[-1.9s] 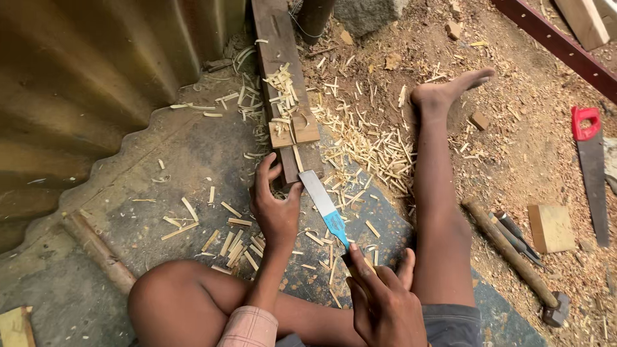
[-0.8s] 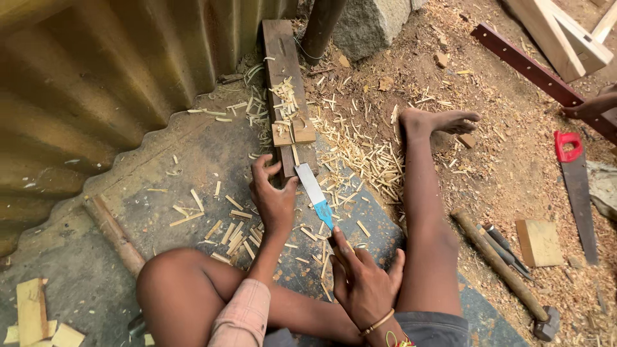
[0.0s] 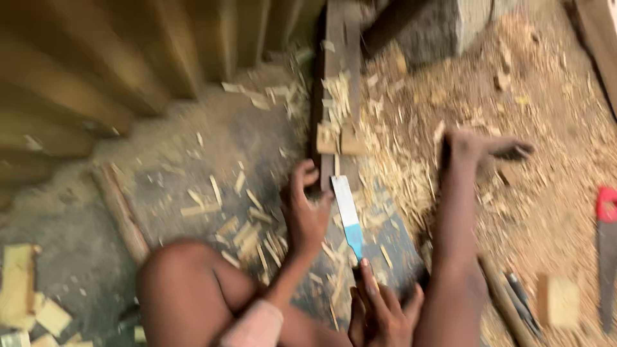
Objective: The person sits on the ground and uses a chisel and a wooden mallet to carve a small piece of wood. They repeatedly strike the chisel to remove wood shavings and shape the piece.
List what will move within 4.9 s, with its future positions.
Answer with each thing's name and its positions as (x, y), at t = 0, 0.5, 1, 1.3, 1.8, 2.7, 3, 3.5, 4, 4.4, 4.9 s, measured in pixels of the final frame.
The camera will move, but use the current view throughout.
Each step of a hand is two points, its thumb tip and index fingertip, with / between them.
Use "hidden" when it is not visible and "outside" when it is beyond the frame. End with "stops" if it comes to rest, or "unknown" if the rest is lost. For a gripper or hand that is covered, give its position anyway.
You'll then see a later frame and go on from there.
chisel with blue and silver blade and wooden handle: (356, 245) (348, 224) (351, 225) (348, 235) (372, 228) (355, 240) (356, 242) (361, 259) (356, 248) (340, 227) (350, 232)
small thin wooden peg: (336, 166) (336, 166) (336, 166) (336, 166) (340, 160) (339, 167) (339, 167) (339, 167) (339, 167) (339, 167) (313, 172)
left hand: (328, 186)/(306, 155) (329, 170)/(303, 134) (330, 187)/(305, 157) (326, 186)/(308, 164) (330, 186)/(330, 172) (326, 186)/(312, 152) (326, 189)/(305, 151) (329, 182)/(306, 144) (322, 178)/(305, 143) (324, 177)/(304, 143) (335, 189)/(298, 144)
right hand: (517, 149)/(493, 145) (499, 113)/(517, 149) (504, 103)/(515, 138) (514, 97)/(519, 133) (496, 104)/(522, 139) (535, 124)/(527, 144) (522, 143)/(518, 135) (461, 133)/(502, 107) (519, 132)/(521, 122) (534, 113)/(523, 125) (540, 139)/(517, 135)

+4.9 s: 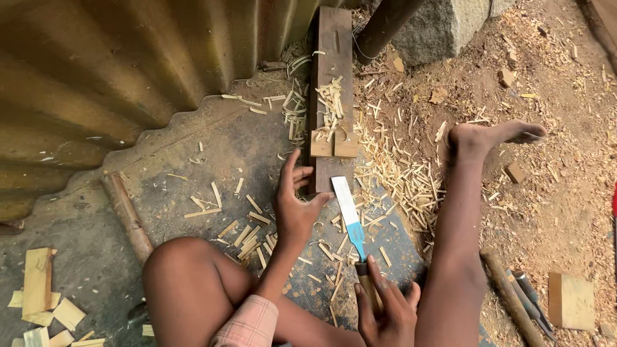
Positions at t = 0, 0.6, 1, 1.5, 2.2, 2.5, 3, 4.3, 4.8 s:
chisel with blue and silver blade and wooden handle: (358, 241) (361, 242) (356, 240) (368, 253) (367, 258) (364, 257) (361, 252) (385, 265) (381, 259)
small thin wooden peg: (304, 177) (288, 182) (309, 177) (335, 181) (336, 172) (336, 174) (338, 172) (333, 169) (333, 169)
left hand: (333, 196)/(298, 155) (278, 189)/(279, 181) (293, 176)/(302, 165) (323, 189)/(336, 173) (336, 196)/(332, 174) (332, 200)/(328, 187) (330, 195)/(323, 186) (340, 197)/(307, 160) (339, 202)/(309, 160)
right hand: (543, 145)/(522, 143) (542, 147)/(519, 143) (545, 152)/(521, 144) (522, 113)/(524, 141) (524, 116)/(529, 140) (533, 119)/(530, 138) (537, 130)/(528, 139) (492, 115)/(539, 116) (501, 118)/(537, 124)

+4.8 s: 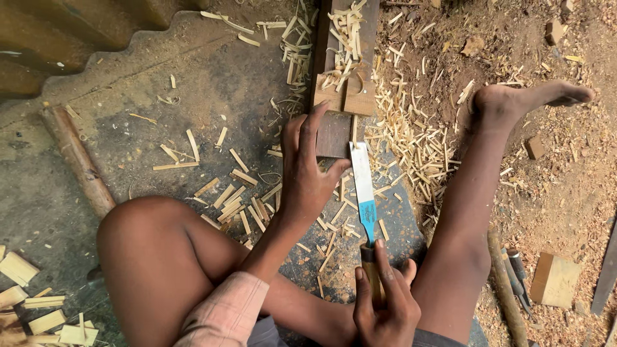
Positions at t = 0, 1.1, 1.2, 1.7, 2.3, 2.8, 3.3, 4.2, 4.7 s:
chisel with blue and silver blade and wooden handle: (369, 222) (362, 204) (369, 218) (366, 197) (357, 182) (388, 210) (370, 206) (361, 213) (354, 183)
left hand: (347, 166)/(322, 110) (345, 157)/(322, 111) (345, 156)/(322, 112) (343, 156)/(319, 116) (339, 167)/(318, 121) (340, 163)/(343, 149) (333, 164)/(344, 155) (338, 157)/(318, 114) (338, 158)/(314, 126)
right hand: (545, 89)/(583, 102) (575, 109)/(558, 120) (572, 90)/(561, 115) (563, 117)/(548, 118) (571, 145)/(549, 140) (574, 135)/(554, 136) (585, 131)/(565, 131) (574, 118)/(559, 128) (568, 104)/(554, 125)

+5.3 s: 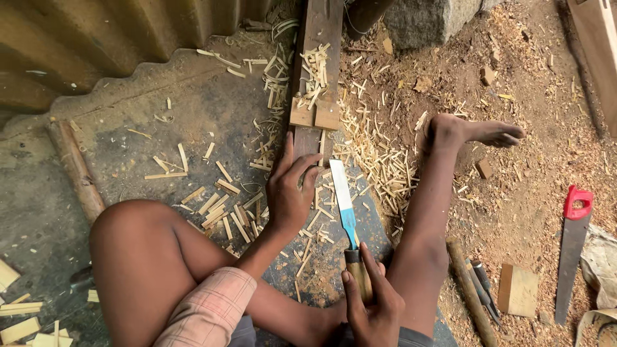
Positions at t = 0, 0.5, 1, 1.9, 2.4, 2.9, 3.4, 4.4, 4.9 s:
chisel with blue and silver blade and wooden handle: (350, 227) (345, 225) (347, 216) (354, 220) (343, 217) (342, 219) (347, 219) (348, 219) (347, 229)
left hand: (315, 170)/(316, 157) (318, 169)/(316, 165) (317, 167)/(316, 167) (315, 173)/(316, 170) (312, 179)/(316, 175) (320, 173)/(314, 177) (319, 170)/(317, 178) (313, 172)/(311, 168) (313, 171)/(316, 163)
right hand: (524, 140)/(511, 149) (519, 124)/(515, 143) (517, 126)/(511, 141) (524, 127)/(514, 145) (520, 130)/(503, 138) (520, 120)/(508, 139) (508, 107)/(510, 137) (353, 267)/(364, 236) (349, 274)/(363, 246)

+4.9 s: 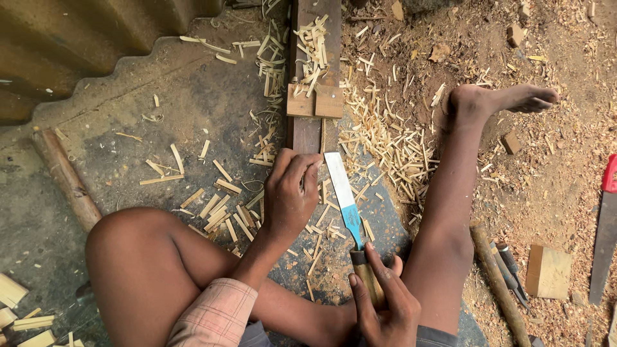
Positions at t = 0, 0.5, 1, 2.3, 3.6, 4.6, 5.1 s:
chisel with blue and silver blade and wooden handle: (354, 226) (353, 221) (345, 222) (357, 215) (350, 203) (355, 216) (350, 221)
small thin wooden peg: (323, 138) (326, 138) (308, 140) (315, 150) (320, 150) (343, 140) (330, 138)
left hand: (315, 164)/(317, 155) (316, 165)/(310, 159) (311, 166)/(302, 162) (304, 156)/(300, 150) (310, 163)/(309, 160) (320, 163)/(316, 156) (317, 163)/(313, 161)
right hand: (357, 275)/(372, 244) (353, 274)/(369, 239) (345, 276)/(359, 239) (359, 268)/(379, 234) (351, 258)/(364, 222) (359, 268)/(372, 236) (353, 274)/(366, 243)

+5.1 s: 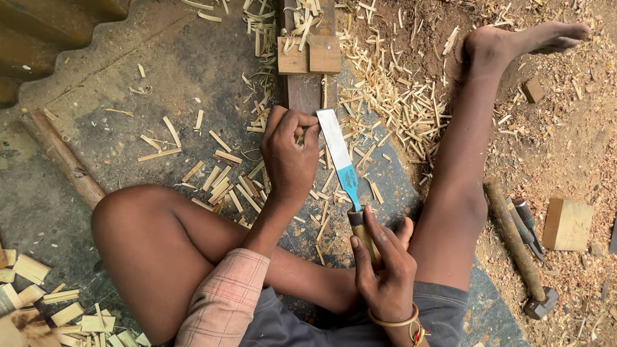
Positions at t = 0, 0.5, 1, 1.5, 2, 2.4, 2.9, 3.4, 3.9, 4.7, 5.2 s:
chisel with blue and silver blade and wooden handle: (352, 187) (347, 183) (344, 171) (364, 173) (353, 190) (346, 187) (345, 163) (350, 161) (349, 180) (340, 192) (332, 177)
small thin wooden peg: (325, 93) (325, 93) (325, 93) (325, 93) (325, 93) (325, 93) (325, 93) (318, 106) (307, 113) (307, 96) (307, 96)
left hand: (315, 128)/(310, 126) (315, 127)/(310, 126) (311, 128)/(312, 125) (312, 127)/(311, 125) (315, 129)/(310, 129) (311, 130)/(310, 129) (313, 127)/(309, 129) (318, 131)/(320, 123) (303, 138)/(298, 138) (302, 129)/(294, 126) (300, 128)/(295, 126)
right hand: (357, 240)/(369, 209) (348, 235)/(363, 204) (343, 219)/(360, 187) (363, 221)/(380, 188) (357, 240)/(369, 211) (348, 239)/(361, 210) (344, 207)/(360, 174) (354, 210)/(379, 180) (357, 229)/(372, 198) (350, 246)/(358, 213) (340, 229)/(348, 195)

